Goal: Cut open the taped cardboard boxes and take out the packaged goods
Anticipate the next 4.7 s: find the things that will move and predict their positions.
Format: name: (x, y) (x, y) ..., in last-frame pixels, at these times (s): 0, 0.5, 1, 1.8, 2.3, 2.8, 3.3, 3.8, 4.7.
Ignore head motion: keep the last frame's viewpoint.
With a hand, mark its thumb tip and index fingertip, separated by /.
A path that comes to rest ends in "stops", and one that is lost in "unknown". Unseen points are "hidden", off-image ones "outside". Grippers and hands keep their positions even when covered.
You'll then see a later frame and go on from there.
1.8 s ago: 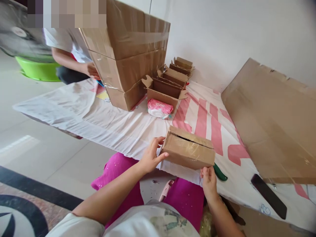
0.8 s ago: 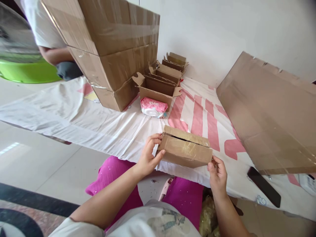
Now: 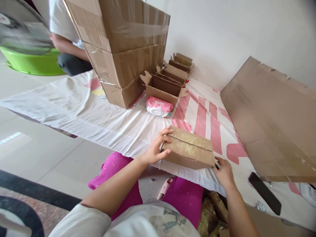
green-handled knife: (217, 165) (229, 148) (179, 140) (223, 156) (226, 159) (215, 156) (213, 155) (225, 159) (215, 169)
right hand: (212, 162)/(214, 158) (228, 154)/(227, 146) (187, 145)/(180, 136) (226, 161)/(219, 153) (229, 164)/(221, 152) (219, 160)/(215, 151) (218, 160)/(214, 150) (227, 163)/(223, 153) (214, 168)/(214, 165)

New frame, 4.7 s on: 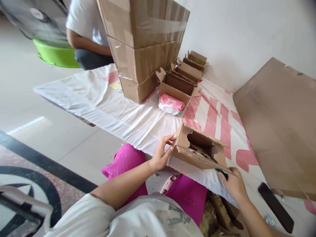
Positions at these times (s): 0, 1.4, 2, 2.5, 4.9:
green-handled knife: (223, 173) (229, 178) stops
left hand: (171, 147)/(174, 137) (175, 138)/(174, 136) (172, 136)/(172, 134) (171, 137)/(174, 137) (180, 171)/(184, 172)
right hand: (221, 172)/(222, 168) (204, 170)/(207, 171) (202, 170)/(206, 171) (201, 169)/(205, 172) unknown

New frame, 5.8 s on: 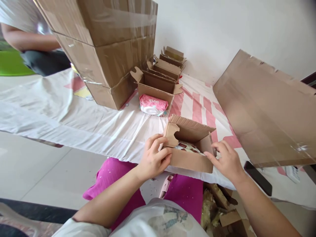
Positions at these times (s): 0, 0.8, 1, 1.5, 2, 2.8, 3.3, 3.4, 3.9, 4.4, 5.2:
small taped cardboard box: (190, 146) (190, 142) (190, 145) (187, 143) (188, 141) (189, 142) (189, 142) (188, 145) (161, 122) (165, 126) (168, 128)
white snack packet with brown squares: (189, 147) (189, 147) (189, 147) (189, 147) hidden hidden hidden (193, 140) (236, 132) (196, 151) (188, 171)
left hand: (168, 153)/(171, 154) (166, 155)/(179, 141) (167, 151)/(170, 129) (160, 148)/(168, 140) (167, 139)/(161, 146) (166, 138)/(162, 145) (167, 140)/(161, 146) (168, 143)/(162, 146) (135, 126)/(134, 125) (142, 130)/(140, 134) (151, 128)/(141, 139)
right hand: (206, 152)/(209, 148) (204, 146)/(209, 129) (202, 144)/(206, 130) (203, 153)/(197, 147) (207, 157)/(208, 154) (204, 159)/(204, 155) (200, 151)/(201, 153) (210, 142)/(209, 146) (252, 144)/(249, 146) (191, 165)/(194, 166) (181, 138)/(180, 135)

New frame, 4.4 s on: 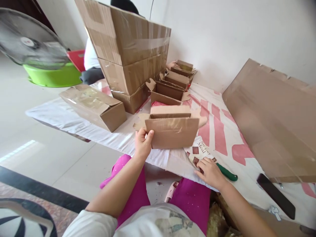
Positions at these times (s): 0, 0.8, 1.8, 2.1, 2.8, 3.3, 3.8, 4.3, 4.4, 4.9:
white snack packet with brown squares: (200, 153) (188, 162) stops
left hand: (153, 130)/(150, 134) (160, 130)/(151, 138) (159, 132)/(149, 141) (159, 133)/(150, 141) (158, 134)/(150, 142) (159, 137)/(151, 145) (160, 136)/(152, 144) (163, 135)/(155, 143) (163, 135)/(155, 144) (158, 136)/(151, 144)
right hand: (196, 168)/(200, 170) (187, 140)/(185, 137) (187, 139)/(181, 136) (183, 137)/(181, 140) (185, 132)/(183, 135) (188, 130)/(188, 132) (192, 124)/(192, 123) (197, 122)/(197, 120) (197, 122)/(196, 119) (227, 120)/(222, 115)

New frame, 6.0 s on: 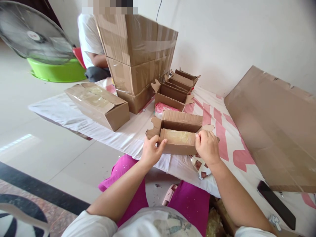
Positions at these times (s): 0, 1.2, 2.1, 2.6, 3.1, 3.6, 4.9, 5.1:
small taped cardboard box: (181, 134) (174, 133) (160, 116) stops
white snack packet with brown squares: (201, 167) (201, 167) (201, 167) (201, 167) (201, 167) (201, 167) (207, 158) (211, 151)
left hand: (165, 139)/(157, 147) (156, 137)/(153, 142) (145, 128)/(135, 120) (181, 156)/(191, 157) (192, 164)/(197, 159) unknown
right hand: (198, 134)/(198, 139) (229, 147)/(229, 144) (213, 163)/(211, 164) (191, 174)/(186, 169) (196, 154)/(194, 143) (194, 161)/(193, 147) outside outside

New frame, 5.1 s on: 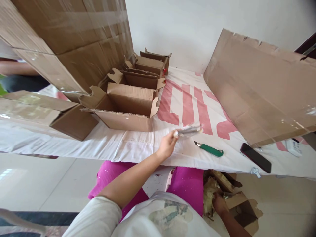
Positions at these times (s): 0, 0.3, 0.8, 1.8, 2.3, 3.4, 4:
white snack packet with brown squares: (188, 131) (174, 136) (169, 138) (170, 139) (170, 141) (180, 132) (180, 116)
left hand: (178, 136)/(181, 131) (166, 134)/(165, 128) (162, 139)/(160, 132) (161, 141)/(159, 133) (160, 148)/(164, 136) (170, 130)/(166, 125) (171, 118)/(168, 113)
right hand: (214, 200)/(213, 200) (214, 188)/(211, 189) (209, 191)/(207, 190) unknown

